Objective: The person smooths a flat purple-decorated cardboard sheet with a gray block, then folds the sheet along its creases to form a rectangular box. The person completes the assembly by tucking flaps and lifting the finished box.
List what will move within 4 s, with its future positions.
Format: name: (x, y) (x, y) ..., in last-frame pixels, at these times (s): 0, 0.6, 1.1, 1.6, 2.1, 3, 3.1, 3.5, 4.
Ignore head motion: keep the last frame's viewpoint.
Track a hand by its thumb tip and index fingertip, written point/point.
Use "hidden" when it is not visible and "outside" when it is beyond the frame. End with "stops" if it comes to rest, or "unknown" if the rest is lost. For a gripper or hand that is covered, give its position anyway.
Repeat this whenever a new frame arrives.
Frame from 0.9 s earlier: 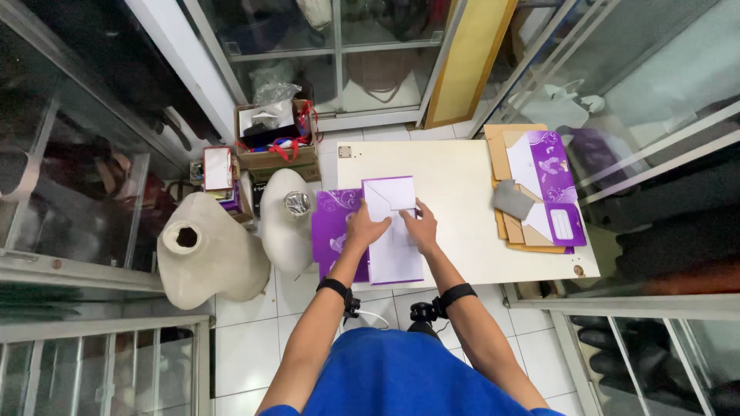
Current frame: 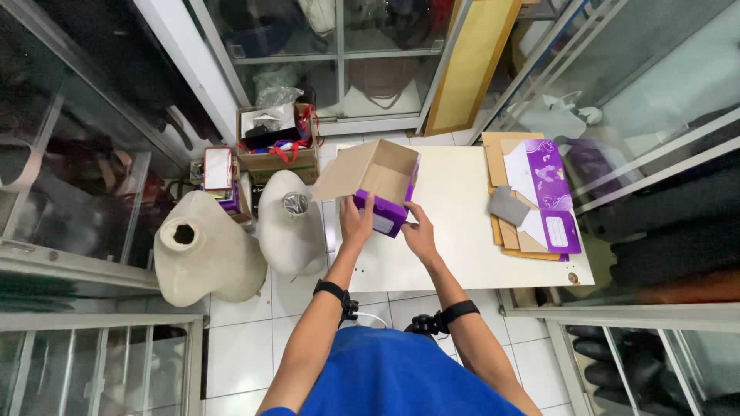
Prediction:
purple cardboard shoe box: (382, 187) (394, 201) (408, 217) (414, 216) (412, 209) (414, 214) stops
left hand: (370, 196)/(354, 191) (365, 229)/(353, 214) (376, 225)/(362, 208) (379, 227)/(367, 206) (379, 223)/(362, 195) (364, 219)/(358, 200) (365, 223)/(357, 203) (365, 220)/(360, 214) (367, 222)/(358, 214)
right hand: (405, 224)/(405, 201) (409, 236)/(417, 218) (464, 216)/(470, 212) (462, 197)/(454, 197) (455, 198)/(454, 190) (459, 207)/(459, 190) (455, 217)/(460, 197) (457, 211)/(462, 198) (458, 215)/(457, 208)

